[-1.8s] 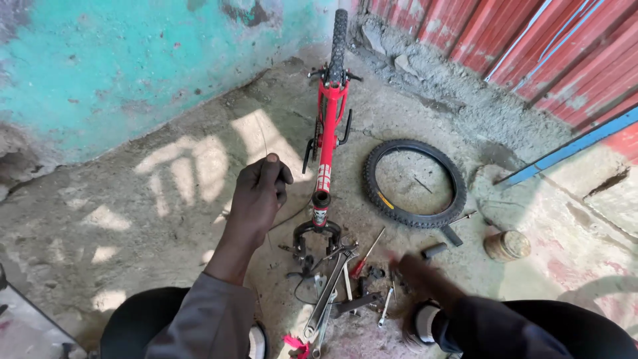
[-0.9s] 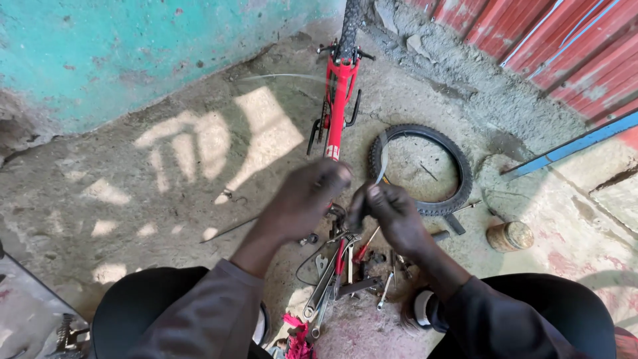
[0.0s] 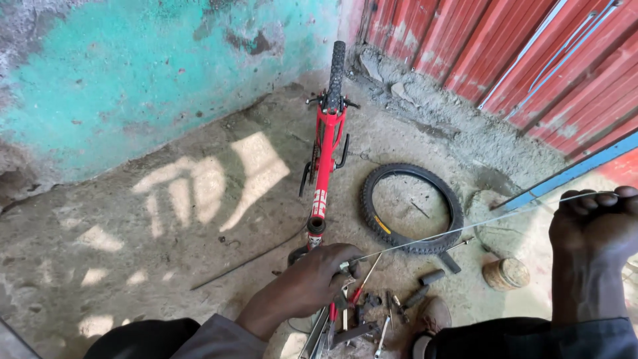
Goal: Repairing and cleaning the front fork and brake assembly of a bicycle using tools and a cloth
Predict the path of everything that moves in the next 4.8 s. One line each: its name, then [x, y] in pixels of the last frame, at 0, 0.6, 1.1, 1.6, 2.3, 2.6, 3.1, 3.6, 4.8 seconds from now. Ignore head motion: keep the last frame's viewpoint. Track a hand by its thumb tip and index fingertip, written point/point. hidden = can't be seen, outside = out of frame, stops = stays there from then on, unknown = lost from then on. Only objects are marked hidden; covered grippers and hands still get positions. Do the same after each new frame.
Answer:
black brake lever: [347, 267] [337, 245] [347, 246] [347, 253] [351, 253] [345, 244] [354, 253] [356, 243] [379, 266]
thin steel brake cable: [469, 226] hidden hidden hidden hidden [370, 256] hidden hidden hidden
left hand: [343, 280]/[364, 259] [341, 254]/[352, 233] [350, 258]/[352, 243] [348, 255]/[358, 238] [356, 250]/[362, 240] [356, 247]/[355, 237] [361, 258]/[363, 248] [363, 251]/[358, 234] [391, 284]/[392, 267]
right hand: [620, 193]/[622, 200] [383, 235]/[384, 219] [361, 250]/[360, 253] [363, 251]/[374, 263] [365, 256]/[369, 263] [374, 247]/[371, 249] [369, 249]/[368, 259] [374, 240]/[381, 259] [402, 222]/[371, 224]

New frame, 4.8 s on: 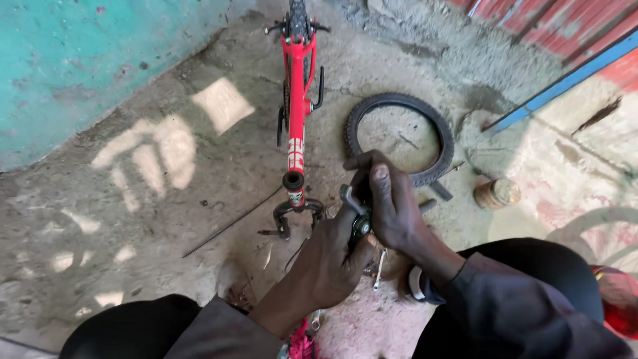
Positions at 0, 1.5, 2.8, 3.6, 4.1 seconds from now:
black brake lever: [359, 217] [277, 169] [294, 170] [301, 177] [299, 184]
pink knitted cloth: [300, 341] outside [306, 241] [336, 216] [345, 195]
left hand: [373, 235]/[374, 215] [286, 181]/[282, 177] [283, 182]/[301, 166] [285, 181]/[308, 166] [341, 198]/[333, 181]
right hand: [380, 164]/[346, 169] outside [298, 209]/[313, 218] [355, 170]/[361, 166] [346, 165]/[344, 167]

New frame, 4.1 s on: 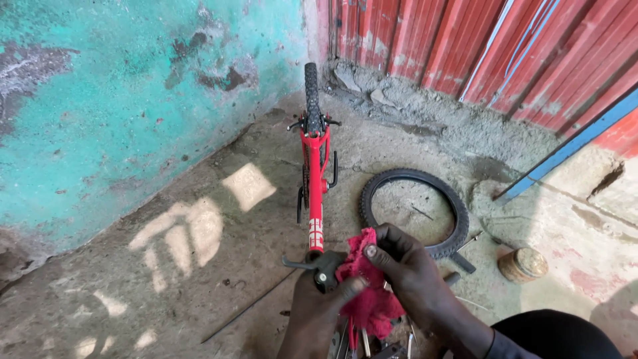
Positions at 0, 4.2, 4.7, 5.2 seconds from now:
black brake lever: [325, 267] [351, 289] [368, 286] [361, 299]
left hand: [363, 279]/[355, 263] [366, 303]/[351, 271] [366, 297]/[362, 289] [366, 297]/[370, 286]

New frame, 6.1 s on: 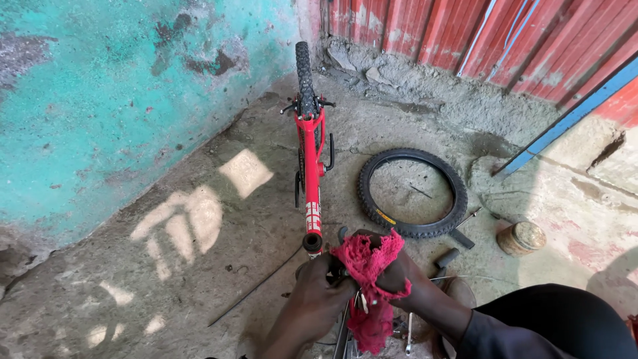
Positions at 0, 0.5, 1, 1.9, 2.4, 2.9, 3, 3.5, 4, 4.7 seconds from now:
black brake lever: [344, 271] [366, 270] [350, 258] [319, 272] [322, 274] [305, 259] [303, 258] [335, 278] [332, 276] [327, 265]
pink knitted cloth: [371, 277] [382, 260] [383, 257] [370, 273] [377, 277] [364, 296] [364, 295] [377, 281] [378, 268] [369, 292]
left hand: [353, 280]/[355, 270] [365, 282]/[357, 271] [341, 258]/[341, 256] [302, 255]/[321, 262] [305, 255]/[322, 263] [314, 252]/[321, 273] [313, 253]/[325, 268] [314, 244]/[329, 257] [313, 248]/[326, 255] [312, 238]/[323, 249]
right hand: [338, 257]/[342, 271] [360, 245]/[347, 241] [370, 239]/[360, 225] [368, 266]/[361, 226] [354, 268]/[345, 262] [341, 282]/[344, 268] [340, 282]/[343, 266] [354, 268]/[355, 245] [361, 269]/[352, 243] [344, 274]/[345, 269]

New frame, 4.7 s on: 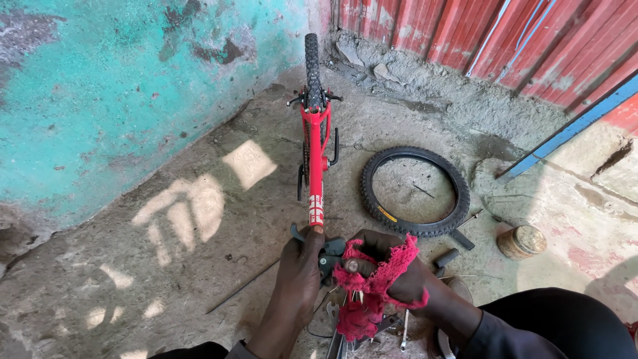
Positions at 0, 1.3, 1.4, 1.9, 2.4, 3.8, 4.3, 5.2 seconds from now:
black brake lever: [330, 255] [348, 262] [345, 261] [346, 235] [356, 248] [354, 248] [356, 244] [361, 246]
pink knitted cloth: [371, 284] [387, 272] [380, 273] [384, 285] [395, 276] [388, 300] [379, 292] [381, 304]
left hand: [316, 228]/[326, 240] [335, 241]/[346, 249] [327, 243]/[339, 245] [341, 249]/[352, 248] [341, 259]/[353, 245] [363, 266]/[357, 257] [356, 261]/[353, 266] [354, 262]/[354, 266]
right hand: [347, 265]/[348, 261] [370, 245]/[368, 239] [362, 243]/[362, 239] [352, 257]/[350, 247] [369, 267]/[362, 268] [368, 259]/[359, 252] [371, 258]/[363, 243] [368, 262]/[359, 249]

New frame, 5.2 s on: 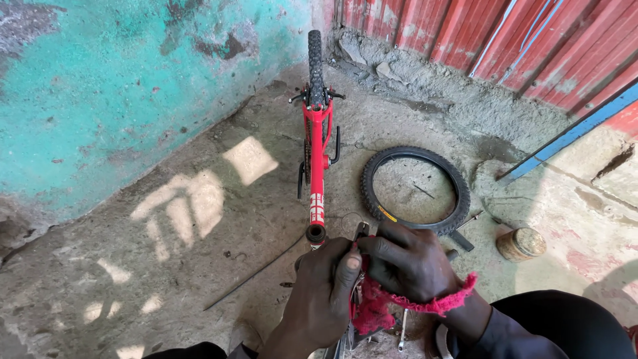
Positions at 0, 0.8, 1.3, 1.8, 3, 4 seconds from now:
black brake lever: [360, 242] [339, 248] [344, 249] [312, 243] [326, 234] [323, 239]
pink knitted cloth: [379, 301] [393, 275] [394, 279] [349, 313] stops
left hand: [352, 258]/[352, 263] [348, 263]/[344, 263] [353, 263]/[348, 252] [287, 222]/[323, 215] [308, 249]/[336, 237] [303, 230]/[340, 240]
right hand: [367, 259]/[357, 245] [405, 232]/[400, 223] [389, 238]/[379, 233] [333, 337]/[316, 316] [372, 229]/[371, 248] [363, 247]/[354, 252]

